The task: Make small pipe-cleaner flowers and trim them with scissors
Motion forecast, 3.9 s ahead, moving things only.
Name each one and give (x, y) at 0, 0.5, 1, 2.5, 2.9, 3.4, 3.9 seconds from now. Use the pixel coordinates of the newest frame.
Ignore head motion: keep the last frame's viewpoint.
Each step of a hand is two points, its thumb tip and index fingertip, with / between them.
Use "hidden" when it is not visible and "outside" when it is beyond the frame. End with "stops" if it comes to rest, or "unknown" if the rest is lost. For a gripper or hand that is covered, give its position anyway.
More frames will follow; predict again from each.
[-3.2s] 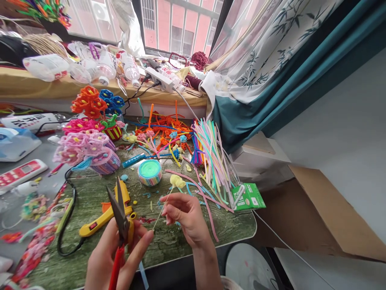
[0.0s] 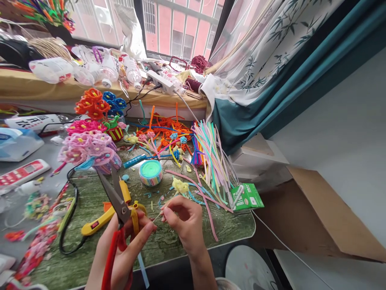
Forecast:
red and yellow handled scissors: (125, 219) (125, 227) hidden (101, 224) (121, 236) (122, 236) (124, 234)
pale yellow pipe-cleaner flower: (179, 188) (179, 189) (179, 187) (182, 227) (182, 231) stops
right hand: (160, 210)/(161, 214) (169, 188)/(163, 190) (166, 189)/(159, 197) (166, 215)/(163, 221) (168, 217)/(162, 222) (167, 218)/(161, 222) (170, 220)/(161, 225)

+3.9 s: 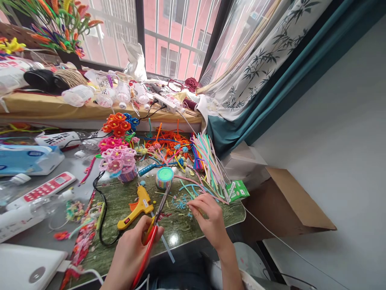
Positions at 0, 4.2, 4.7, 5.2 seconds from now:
red and yellow handled scissors: (154, 223) hidden hidden (173, 212)
pale yellow pipe-cleaner flower: (201, 212) (190, 158) stops
pink pipe-cleaner flower: (157, 146) hidden (177, 133) (211, 173)

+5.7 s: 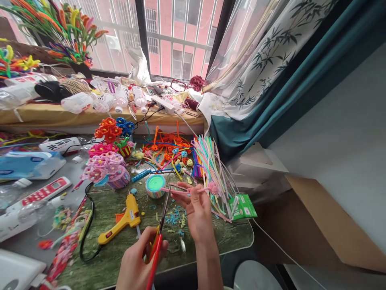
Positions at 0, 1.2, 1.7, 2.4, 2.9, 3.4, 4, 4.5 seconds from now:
red and yellow handled scissors: (159, 231) (160, 250) (149, 234) (136, 213) (116, 209) (132, 214) (135, 215) (143, 214)
pink pipe-cleaner flower: (209, 188) (209, 205) (208, 208) (196, 232) (174, 223) (173, 221) (168, 230) (167, 238)
left hand: (167, 238)/(161, 248) (171, 260)/(154, 284) unknown
right hand: (192, 187)/(189, 194) (189, 201)/(185, 206) (187, 204)/(183, 208) (163, 228)/(167, 222) (169, 238)/(177, 211) (166, 228)/(167, 213) (167, 232)/(155, 230) (166, 233)/(167, 257)

